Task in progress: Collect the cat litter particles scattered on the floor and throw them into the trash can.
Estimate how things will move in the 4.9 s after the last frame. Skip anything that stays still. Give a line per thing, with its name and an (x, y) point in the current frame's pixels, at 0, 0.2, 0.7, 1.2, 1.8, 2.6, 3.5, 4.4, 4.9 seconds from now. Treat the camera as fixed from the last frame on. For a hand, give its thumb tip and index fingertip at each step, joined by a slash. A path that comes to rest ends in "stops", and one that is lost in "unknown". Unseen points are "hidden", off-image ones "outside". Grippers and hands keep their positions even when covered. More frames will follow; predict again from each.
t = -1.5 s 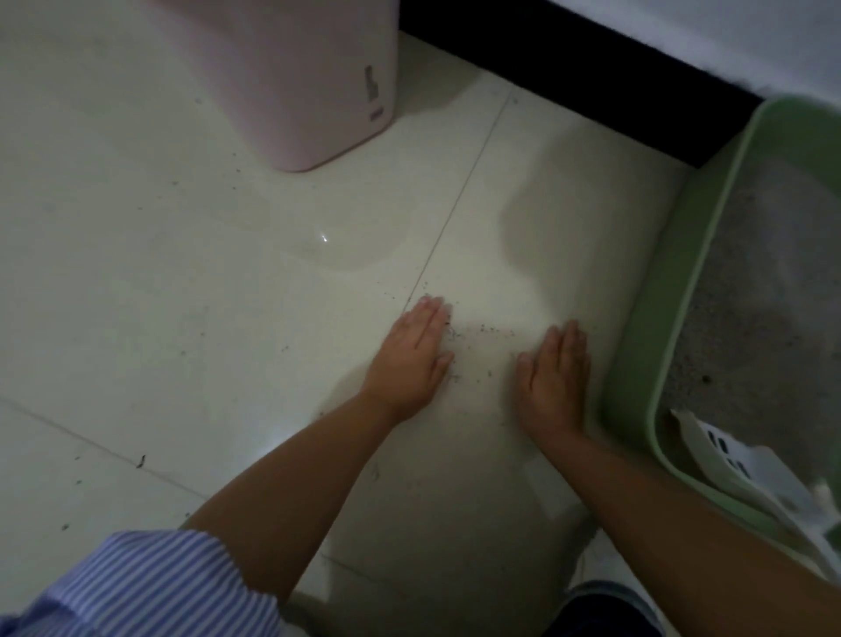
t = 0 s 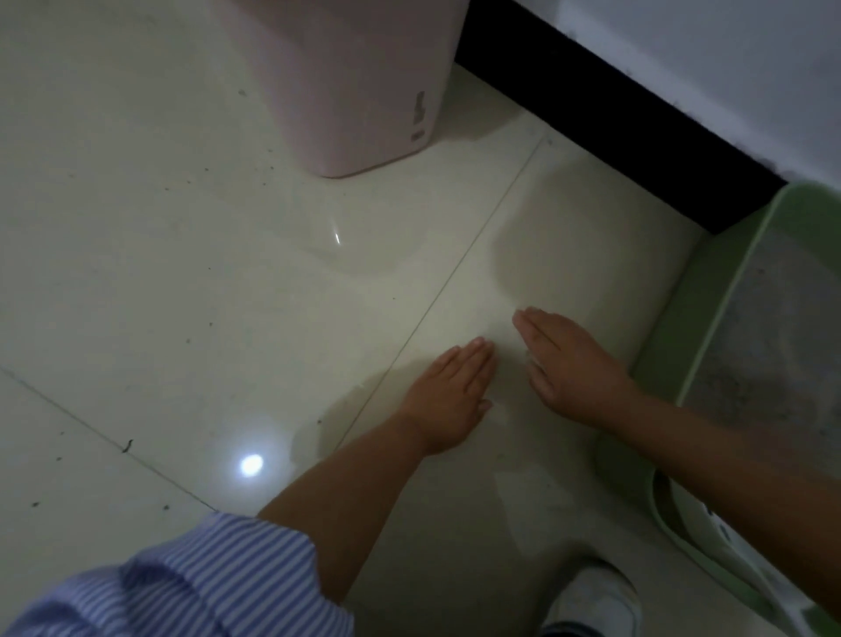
gray cat litter particles: hidden (455, 368) (440, 386) (439, 383) (435, 385) (452, 382) (437, 385) (335, 402) (310, 404)
left hand: (479, 397)/(472, 365) (441, 345)/(437, 321) (349, 357)/(344, 347) (334, 325)/(378, 347) (322, 342)/(383, 355) (422, 384)/(419, 401) (349, 357)/(395, 387) (347, 367)/(348, 391) (326, 370)/(325, 394)
right hand: (528, 365)/(522, 336) (505, 385)/(504, 359) (428, 411)/(446, 393) (447, 406)/(451, 419) (433, 355)/(425, 349) (469, 440)/(471, 403) (452, 374)/(447, 382) (454, 398)/(461, 404) (404, 330)/(402, 330)

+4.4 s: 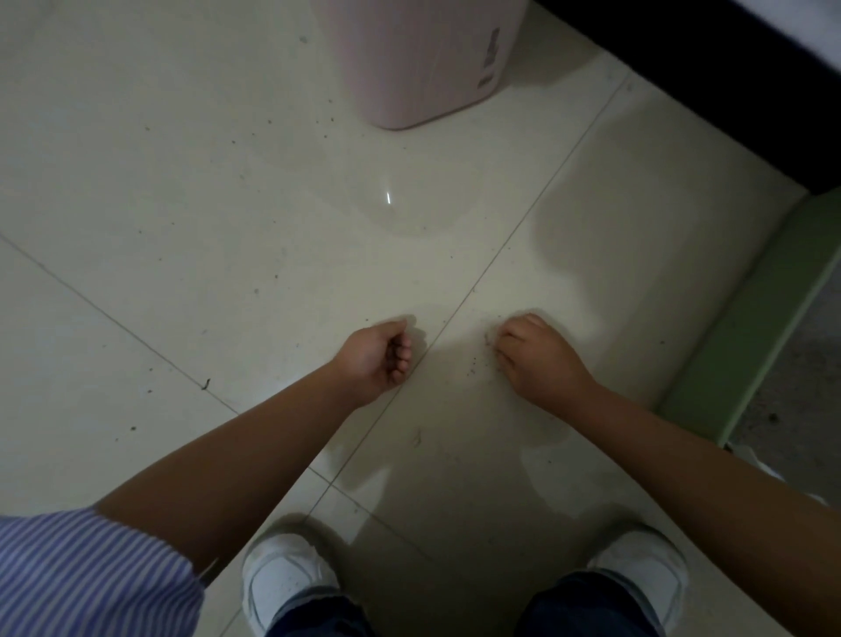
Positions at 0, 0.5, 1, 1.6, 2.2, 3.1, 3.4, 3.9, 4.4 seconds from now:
gray cat litter particles: (392, 356) (370, 356) (399, 369) (411, 382) stops
left hand: (404, 323)/(406, 346) (384, 325)/(385, 347) (414, 337)/(420, 360) (429, 353)/(446, 377) (407, 332)/(446, 371) (424, 346)/(448, 370) stops
right hand: (507, 360)/(514, 366) (460, 290)/(457, 290) (481, 370)/(502, 324) (510, 378)/(521, 382) (540, 404)/(526, 385) (500, 379)/(504, 362) (514, 363)/(522, 377) (474, 384)/(485, 378) (518, 353)/(514, 366)

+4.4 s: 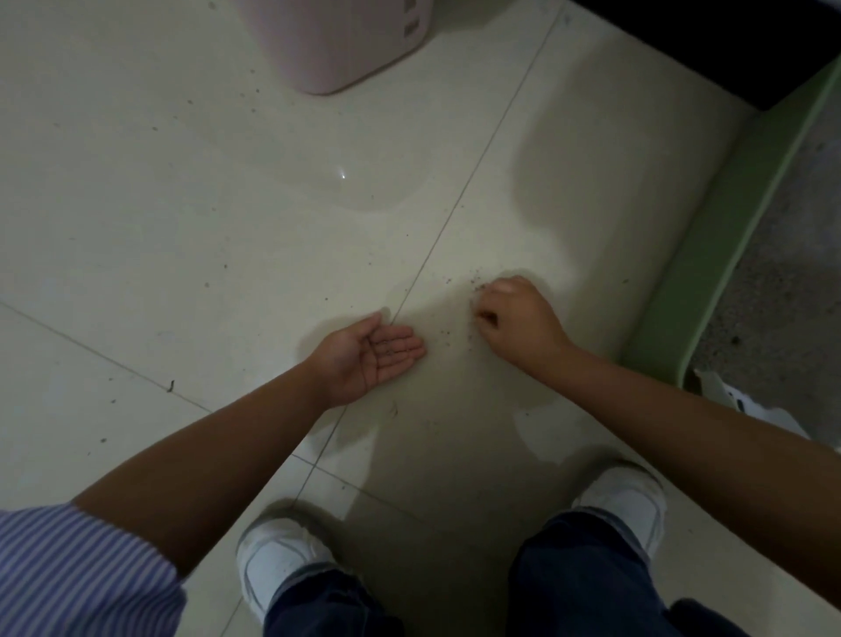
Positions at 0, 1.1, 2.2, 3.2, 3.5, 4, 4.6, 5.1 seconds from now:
left hand: (384, 317)/(417, 338) (365, 307)/(415, 337) (381, 308)/(406, 348) (381, 312)/(406, 352) (386, 311)/(413, 351) stops
right hand: (483, 311)/(481, 325) (459, 346)/(468, 346) (489, 337)/(496, 349) (449, 345)/(461, 355) (489, 317)/(496, 321) (487, 338)/(493, 342) (490, 331)/(497, 315) (514, 376)/(509, 372)

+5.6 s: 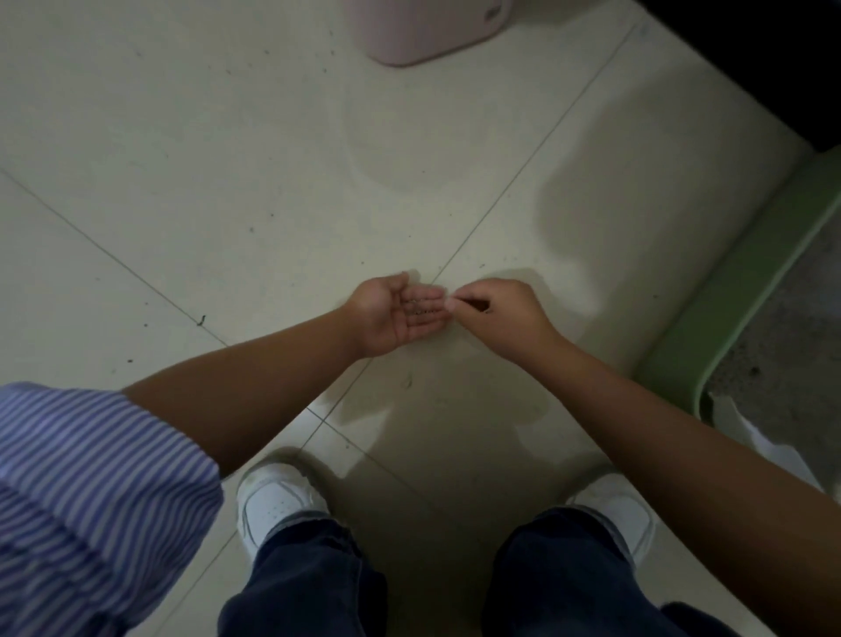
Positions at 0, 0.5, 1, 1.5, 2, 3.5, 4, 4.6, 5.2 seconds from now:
gray cat litter particles: (417, 309) (402, 324) (395, 329) (403, 356) (405, 355) (415, 342) (400, 329) (409, 332) (428, 326)
left hand: (409, 279)/(445, 300) (404, 298)/(430, 318) (402, 306)/(425, 326) (409, 331)/(433, 354) (400, 322)/(437, 350) (410, 311)/(448, 336) (398, 292)/(434, 322) (410, 295)/(442, 324) (430, 295)/(459, 315)
right hand: (449, 301)/(448, 308) (521, 337)/(524, 333) (540, 343)/(550, 311) (524, 323)/(518, 339) (515, 331)/(514, 328) (503, 352)/(507, 342) (521, 351)/(535, 323) (532, 368)/(533, 372) (498, 283)/(499, 292)

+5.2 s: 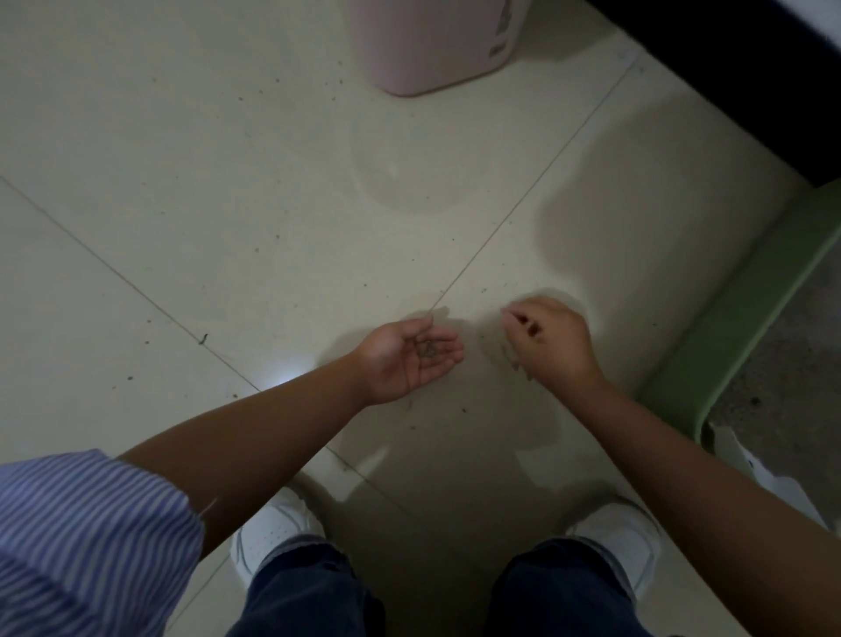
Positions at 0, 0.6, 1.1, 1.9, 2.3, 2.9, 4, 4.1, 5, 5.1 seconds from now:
gray cat litter particles: (428, 351) (334, 352) (308, 371) (295, 389) (360, 367) (370, 373) (405, 370) (408, 368) (422, 359) (425, 361)
left hand: (431, 320)/(460, 341) (332, 320)/(357, 332) (314, 336)/(333, 345) (292, 352)/(306, 374) (365, 329)/(378, 353) (378, 334)/(393, 359) (416, 337)/(430, 362) (419, 336)/(434, 361) (429, 325)/(446, 353) (429, 322)/(449, 355)
right hand: (499, 310)/(500, 318) (453, 340)/(452, 306) (358, 314)/(346, 260) (362, 387)/(364, 337) (494, 366)/(518, 337) (439, 317)/(464, 260) (517, 342)/(529, 319) (523, 371)/(536, 352) (536, 397)/(528, 394) (527, 387)/(522, 388)

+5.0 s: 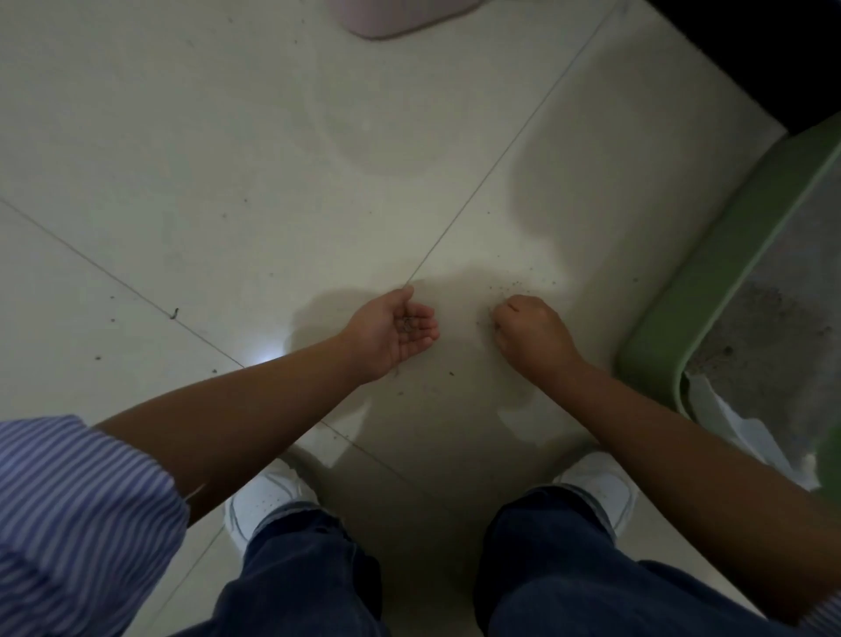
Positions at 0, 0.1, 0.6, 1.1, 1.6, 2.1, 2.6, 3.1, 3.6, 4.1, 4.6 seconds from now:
gray cat litter particles: (407, 324) (411, 326) (437, 335) (403, 337) (409, 334) (412, 331) (423, 343) (409, 340) (408, 337) (415, 336) (418, 335)
left hand: (413, 289)/(432, 316) (412, 286)/(435, 319) (442, 309)/(462, 326) (411, 307)/(430, 329) (421, 302)/(438, 325) (421, 296)/(441, 322) (429, 317)/(450, 336) (415, 314)/(439, 332) (415, 309)/(438, 326) (421, 311)/(444, 329) (423, 308)/(448, 324)
right hand: (521, 357)/(513, 354) (513, 347)/(508, 349) (519, 316)/(517, 313) (511, 344)/(513, 346) (518, 348)/(519, 344) (518, 348)/(523, 346) (522, 315)/(522, 309) (503, 306)/(498, 308) (508, 334)/(511, 347) (534, 388)/(525, 364) (468, 330)/(468, 342)

